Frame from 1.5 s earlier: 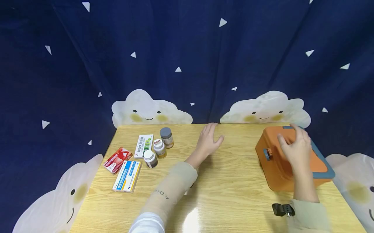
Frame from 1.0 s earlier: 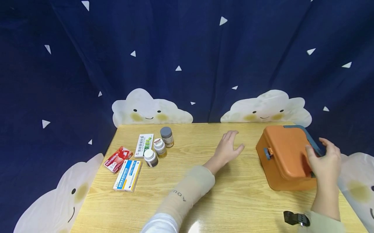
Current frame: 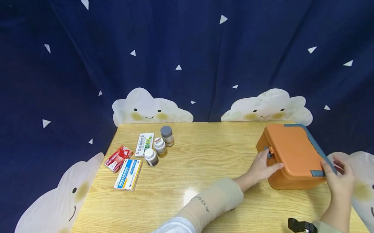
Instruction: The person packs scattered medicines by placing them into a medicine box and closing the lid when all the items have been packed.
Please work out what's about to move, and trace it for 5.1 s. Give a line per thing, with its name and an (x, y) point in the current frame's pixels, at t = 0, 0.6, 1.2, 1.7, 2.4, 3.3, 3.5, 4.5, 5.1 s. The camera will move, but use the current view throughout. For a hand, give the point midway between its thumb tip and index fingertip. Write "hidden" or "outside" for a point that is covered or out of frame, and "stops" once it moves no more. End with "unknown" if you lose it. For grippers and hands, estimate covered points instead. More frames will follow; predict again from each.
orange medicine box with blue-gray handle: (292, 157) (293, 157) (292, 157) (288, 156) (280, 153) (267, 151) (264, 151) (250, 148) (241, 147)
left hand: (276, 155) (281, 159) (280, 160) (276, 159) (267, 158) (254, 156) (251, 156) (238, 155) (231, 155)
right hand: (330, 159) (326, 162) (325, 161) (319, 159) (309, 157) (294, 152) (291, 152) (274, 146) (265, 143)

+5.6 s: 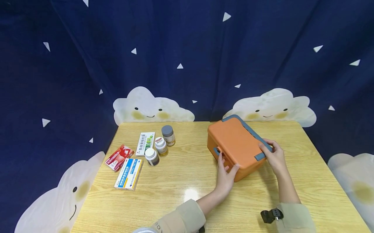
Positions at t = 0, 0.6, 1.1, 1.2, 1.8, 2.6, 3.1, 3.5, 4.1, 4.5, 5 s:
orange medicine box with blue-gray handle: (238, 148) (238, 148) (238, 148) (238, 148) (238, 148) (237, 148) (236, 147) (233, 146) (228, 145) (224, 144) (220, 144)
left hand: (230, 157) (229, 158) (213, 135) (212, 131) (215, 123) (217, 124) (214, 126) (210, 128) (205, 131) (201, 133) (197, 136)
right hand: (262, 142) (266, 140) (273, 151) (273, 153) (263, 156) (261, 155) (260, 153) (258, 150) (255, 145) (252, 142) (247, 137)

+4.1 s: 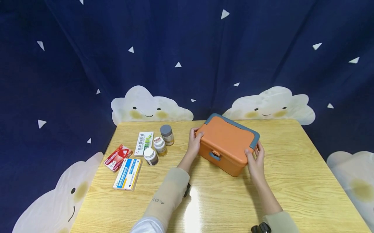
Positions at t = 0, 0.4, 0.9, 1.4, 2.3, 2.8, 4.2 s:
orange medicine box with blue-gray handle: (227, 144) (223, 144) (219, 143) (214, 142) (211, 142) (211, 143) (210, 146)
left hand: (204, 130) (200, 132) (196, 135) (192, 138) (188, 143) (188, 145) (187, 147)
right hand: (255, 144) (251, 141) (246, 136) (241, 133) (236, 131) (235, 131) (235, 134)

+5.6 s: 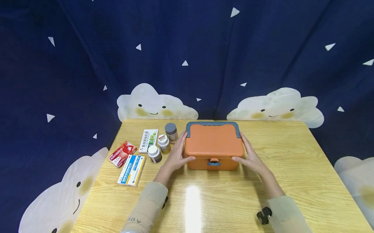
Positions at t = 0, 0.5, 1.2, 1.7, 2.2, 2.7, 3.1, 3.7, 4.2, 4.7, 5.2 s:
left hand: (192, 144) (193, 143) (194, 141) (195, 137) (196, 128) (195, 121) (195, 116) (191, 112) (188, 108) (187, 110) (187, 113)
right hand: (238, 145) (237, 144) (237, 142) (238, 136) (239, 128) (243, 122) (242, 116) (244, 110) (244, 108) (242, 110) (242, 113)

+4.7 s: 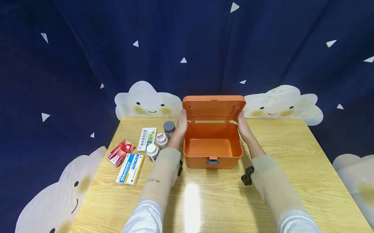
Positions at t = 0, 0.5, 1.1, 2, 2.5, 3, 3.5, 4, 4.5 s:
orange medicine box with blue-gray handle: (213, 142) (212, 143) (213, 146) (213, 149) stops
left hand: (186, 108) (186, 111) (187, 113) (187, 119) (189, 123) stops
right hand: (241, 109) (241, 111) (241, 113) (238, 119) (237, 122) (236, 125) (235, 129) stops

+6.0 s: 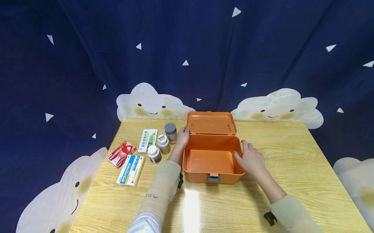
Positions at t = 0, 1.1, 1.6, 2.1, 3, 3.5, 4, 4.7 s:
medicine bottle with gray cap: (171, 133) (171, 133) (171, 133) (174, 133) (174, 133) (174, 131) (175, 124) (187, 117)
left hand: (189, 126) (184, 122) (178, 125) (177, 127) (177, 127) (176, 123) (178, 116) (190, 111)

